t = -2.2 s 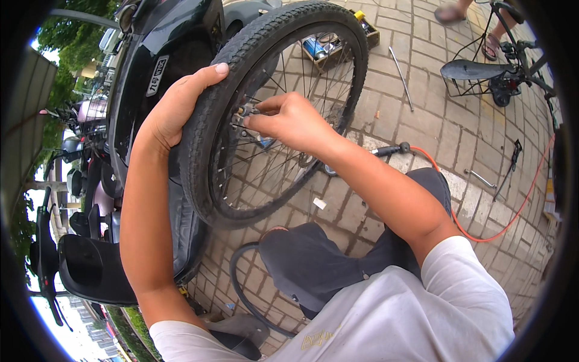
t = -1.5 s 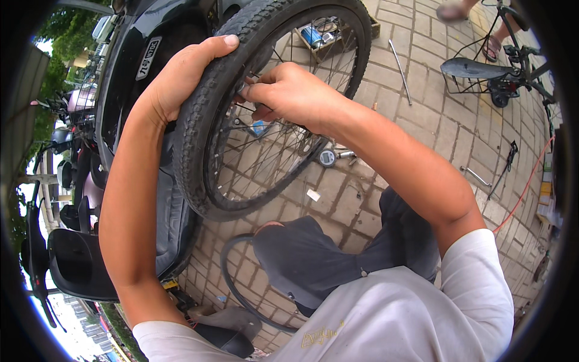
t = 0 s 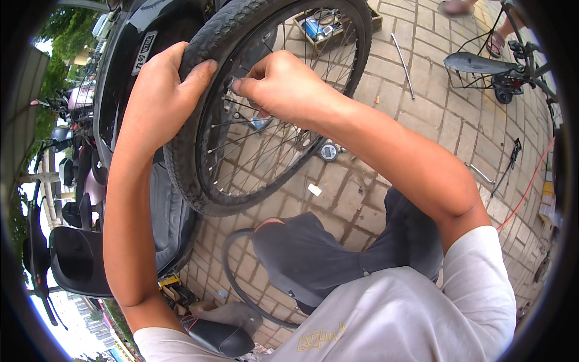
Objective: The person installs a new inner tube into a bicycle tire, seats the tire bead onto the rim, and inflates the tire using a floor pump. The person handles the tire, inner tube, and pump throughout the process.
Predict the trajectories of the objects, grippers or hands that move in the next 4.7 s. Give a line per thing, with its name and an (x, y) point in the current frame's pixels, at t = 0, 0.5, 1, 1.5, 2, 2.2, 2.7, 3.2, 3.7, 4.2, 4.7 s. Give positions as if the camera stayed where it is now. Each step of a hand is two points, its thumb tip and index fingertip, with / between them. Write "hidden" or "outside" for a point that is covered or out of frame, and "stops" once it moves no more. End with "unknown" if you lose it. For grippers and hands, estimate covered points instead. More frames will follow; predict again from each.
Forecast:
bicycle wheel with black knobby tire: (270, 101) (262, 90) (277, 99) (288, 79) (285, 84) (277, 88) (280, 88) (272, 94) (262, 98) (249, 100) (242, 95)
tire inflator with digital gauge and black hose: (329, 152) (317, 148) (329, 153) (332, 151) (372, 146) (373, 150) (370, 152) (368, 151) (373, 142) (365, 145) (361, 146)
left hand: (211, 65)/(201, 65) (210, 39)/(247, 54) (187, 67)/(215, 71) (195, 64)/(213, 68) (186, 60)/(219, 67) (176, 63)/(217, 70) (164, 58)/(207, 67) (148, 60)/(198, 75) (143, 77)/(191, 78) (139, 99)/(182, 88) (125, 112)/(157, 100)
right hand: (231, 85)/(246, 96) (243, 75)/(261, 71) (372, 162)/(358, 138) (354, 160)/(357, 150) (387, 167)/(393, 159) (387, 170)/(394, 164) (385, 171)/(391, 164) (381, 176)/(388, 163) (384, 168)/(392, 155) (380, 169)/(387, 156) (379, 164)/(384, 158)

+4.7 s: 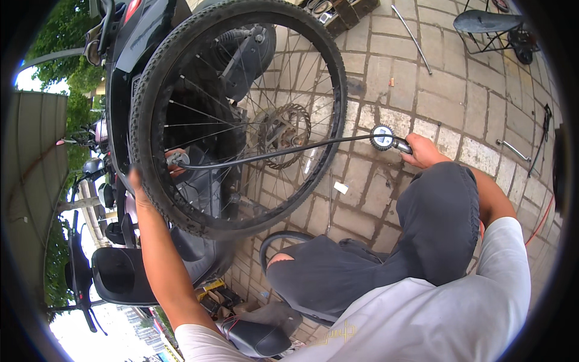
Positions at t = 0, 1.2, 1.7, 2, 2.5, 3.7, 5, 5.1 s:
bicycle wheel with black knobby tire: (239, 118) (240, 133) (240, 133) (239, 134) (240, 134) (239, 134) (241, 124) (242, 125)
tire inflator with digital gauge and black hose: (383, 138) (373, 143) (370, 137) (370, 137) (370, 137) (370, 137) (379, 108) (380, 110)
left hand: (131, 169)/(160, 142) (132, 178)/(157, 154) (134, 177)/(155, 154) (134, 177)/(155, 154) (132, 177)/(154, 154) (129, 177)/(154, 153) (119, 158)/(153, 135) (120, 156)/(155, 132)
right hand: (404, 155)/(409, 147) (397, 159)/(404, 150) (395, 154)/(401, 145) (395, 153)/(400, 144) (395, 153)/(401, 145) (396, 153)/(401, 144) (398, 139)/(407, 120) (399, 139)/(409, 123)

